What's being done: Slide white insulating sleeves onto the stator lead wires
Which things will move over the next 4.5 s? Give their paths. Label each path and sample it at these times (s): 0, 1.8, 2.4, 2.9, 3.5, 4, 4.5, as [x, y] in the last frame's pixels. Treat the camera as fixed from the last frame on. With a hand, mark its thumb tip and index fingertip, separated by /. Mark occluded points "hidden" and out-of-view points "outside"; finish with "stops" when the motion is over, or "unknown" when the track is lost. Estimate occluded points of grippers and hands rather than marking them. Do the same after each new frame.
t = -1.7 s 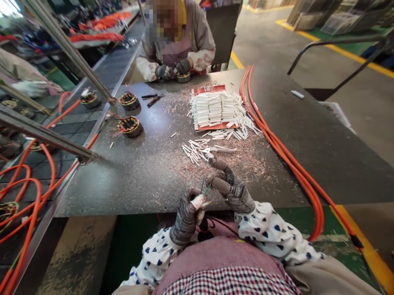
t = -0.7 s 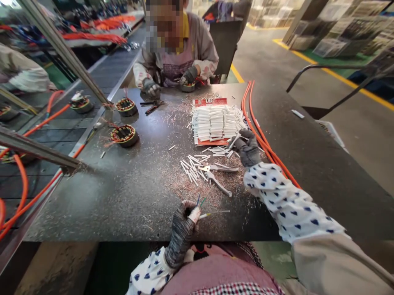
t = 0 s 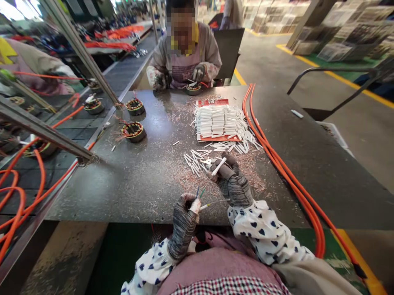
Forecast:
orange cable with stripped wires: [197, 204] [195, 207] [158, 225] [162, 202] [165, 184] [149, 215] [189, 214]
copper-wound stator: [134, 131] [134, 131] [134, 131] [140, 153] [178, 200] [180, 204] [179, 198]
white insulating sleeve: [219, 166] [204, 206] [166, 224] hidden hidden hidden hidden
white insulating sleeve: hidden [210, 164] [162, 215] hidden hidden hidden hidden
left hand: [198, 198]/[197, 201] [198, 200]/[198, 206] [158, 220]/[175, 232] unknown
right hand: [218, 164]/[224, 154] [208, 164]/[214, 151] [157, 175]/[146, 162] [143, 167]/[135, 155] [173, 220]/[170, 216] [195, 224]/[195, 220] unknown

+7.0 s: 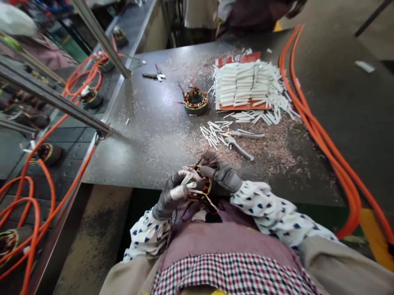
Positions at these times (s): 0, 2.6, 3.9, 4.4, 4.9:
orange cable with stripped wires: [183, 187] [203, 180] [211, 177] [200, 175] [187, 167]
copper-wound stator: [198, 184] [208, 183] [205, 174] [208, 180] [197, 170]
grey-handled pliers: [237, 140] [237, 140] [237, 140] [237, 140] [246, 140]
left hand: [198, 185]/[196, 180] [208, 168]/[209, 167] [216, 171]/[217, 168] [209, 164]/[197, 149] [193, 164]/[193, 154]
right hand: [208, 166]/[210, 160] [219, 164]/[224, 159] [232, 162]/[239, 181] [237, 156]/[235, 176] [240, 149]/[243, 130]

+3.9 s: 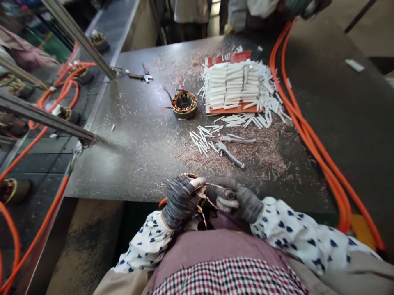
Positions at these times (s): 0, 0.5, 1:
orange cable with stripped wires: [198, 190] [187, 188] [173, 181]
copper-wound stator: [192, 187] [195, 193] [183, 183]
left hand: [204, 183]/[205, 179] [195, 176]/[184, 160] [179, 178]/[178, 166]
right hand: [219, 174]/[226, 194] [224, 168]/[224, 187] [228, 158]/[231, 137]

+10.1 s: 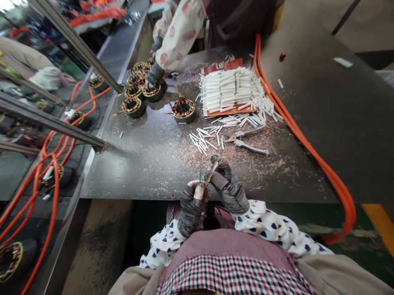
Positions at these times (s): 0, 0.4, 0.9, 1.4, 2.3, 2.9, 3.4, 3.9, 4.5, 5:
orange cable with stripped wires: [200, 190] [204, 189] [200, 197] [197, 196] [197, 192] [198, 185] [198, 176] [197, 169] [203, 176] [203, 172]
thin white insulating sleeve: [214, 167] [214, 170] [259, 148] [231, 176] [240, 153] hidden hidden hidden hidden hidden
white insulating sleeve: hidden hidden hidden hidden hidden hidden hidden hidden [224, 134] [208, 160]
left hand: [203, 181]/[202, 188] [207, 187]/[204, 186] [204, 190]/[200, 192] [198, 190]/[195, 187] [199, 184]/[196, 185] [199, 178]/[195, 172] unknown
right hand: [210, 174]/[213, 161] [211, 177]/[215, 163] [250, 151]/[256, 141] [234, 171]/[222, 168] [239, 152]/[247, 140] unknown

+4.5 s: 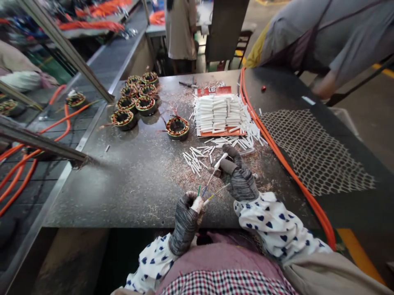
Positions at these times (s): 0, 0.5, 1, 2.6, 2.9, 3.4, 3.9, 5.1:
orange cable with stripped wires: [198, 203] [198, 199] [198, 194] [194, 207] [186, 212] [168, 224] [147, 239] [202, 223]
copper-wound stator: [177, 128] [177, 128] [177, 128] [177, 128] [177, 128] [188, 161] [200, 201] [188, 207]
white insulating sleeve: [220, 161] [203, 186] [205, 187] [203, 202] [196, 208] hidden hidden hidden
white insulating sleeve: hidden hidden hidden [208, 159] [186, 199] hidden hidden hidden
left hand: [205, 196]/[199, 204] [203, 189]/[198, 184] [202, 188]/[203, 190] [198, 199]/[200, 207] [186, 198]/[201, 201] unknown
right hand: [219, 161]/[225, 148] [206, 187]/[198, 171] unknown

